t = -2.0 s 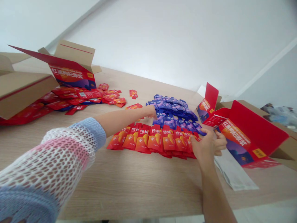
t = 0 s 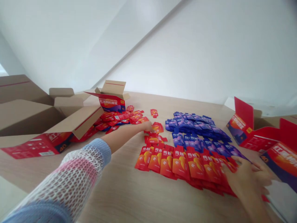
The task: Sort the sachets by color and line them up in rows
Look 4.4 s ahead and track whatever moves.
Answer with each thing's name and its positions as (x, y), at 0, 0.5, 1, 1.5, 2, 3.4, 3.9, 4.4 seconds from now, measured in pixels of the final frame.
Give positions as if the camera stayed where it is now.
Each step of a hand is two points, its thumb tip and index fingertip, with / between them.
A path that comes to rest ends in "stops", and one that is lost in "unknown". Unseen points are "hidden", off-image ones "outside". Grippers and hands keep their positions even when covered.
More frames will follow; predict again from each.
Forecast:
red sachet: hidden (141, 125) (140, 148) (169, 169) (170, 160) stops
red sachet: (155, 140) (155, 140) (155, 140) hidden hidden (157, 138) (149, 133) (152, 129)

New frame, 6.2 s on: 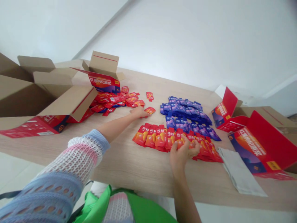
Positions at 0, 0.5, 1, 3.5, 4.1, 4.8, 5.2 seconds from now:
red sachet: (149, 111) hidden hidden (143, 134) stops
red sachet: hidden hidden hidden hidden hidden (155, 116) (158, 133)

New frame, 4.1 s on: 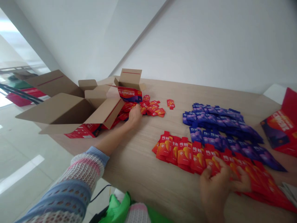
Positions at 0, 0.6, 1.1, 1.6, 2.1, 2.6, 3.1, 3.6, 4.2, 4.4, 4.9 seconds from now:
red sachet: hidden (177, 126) (180, 145) (175, 144) (177, 148) stops
red sachet: hidden hidden hidden hidden hidden hidden hidden hidden (139, 116) (150, 119) (182, 149)
left hand: (138, 111)/(139, 108) (170, 129)/(170, 124) (175, 150)/(176, 141) (151, 127)/(149, 121) (162, 137)/(164, 132) (162, 139)/(165, 134) (128, 116)/(128, 113) (126, 121)/(127, 120) (132, 119)/(135, 121) (151, 125)/(150, 127) (185, 158)/(183, 161)
right hand: (209, 166)/(215, 155) (200, 143)/(196, 143) (186, 139)/(189, 145) (178, 132)/(183, 140) (182, 137)/(193, 135) (176, 147)/(179, 151) (186, 146)/(186, 154) (190, 145)/(191, 155) (190, 147)/(191, 160) (181, 149)/(181, 145) (192, 144)/(188, 144)

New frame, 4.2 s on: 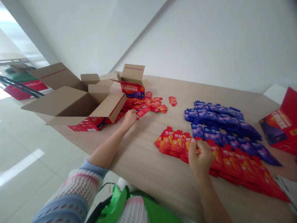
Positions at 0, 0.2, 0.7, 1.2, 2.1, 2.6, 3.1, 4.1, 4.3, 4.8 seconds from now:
red sachet: (143, 111) (154, 114) (185, 141) (212, 148) (188, 146) stops
purple sachet: hidden (134, 115) (134, 115) (134, 115) (134, 115) (134, 117) (134, 120) (188, 143) (204, 139) (215, 122)
left hand: (136, 114)/(139, 115) (155, 119)/(154, 121) (189, 150)/(187, 153) (160, 116)/(165, 112) (156, 122)/(157, 118) (143, 112)/(133, 108) (138, 118)/(138, 118) unknown
right hand: (193, 141)/(194, 152) (186, 142)/(185, 138) (196, 136)/(192, 137) (215, 133)/(213, 137) (202, 138)/(203, 136) (199, 141)/(198, 137) (209, 141)/(207, 135) (196, 139)/(191, 133) (211, 133)/(209, 130) (214, 112)/(217, 112)

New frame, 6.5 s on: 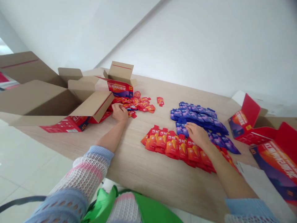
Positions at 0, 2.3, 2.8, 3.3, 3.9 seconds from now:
left hand: (122, 109)/(122, 105) (145, 116)/(147, 117) (140, 113)/(143, 114) (132, 106)/(129, 101) (127, 108)/(130, 104)
right hand: (188, 128)/(184, 127) (180, 138)/(184, 139) (182, 141)/(188, 141) (180, 140)/(187, 148) (188, 139)/(193, 148)

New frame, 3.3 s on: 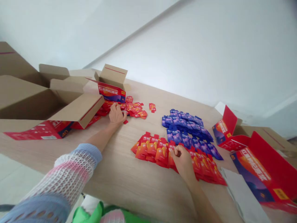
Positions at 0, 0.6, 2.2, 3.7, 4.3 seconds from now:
left hand: (125, 112)/(122, 106) (120, 113)/(122, 109) (141, 115)/(142, 115) (127, 119)/(127, 115) (116, 109)/(115, 108)
right hand: (172, 149)/(178, 156) (180, 148)/(185, 157) (188, 151)/(185, 154) (187, 158)/(196, 157) (199, 157)/(199, 157)

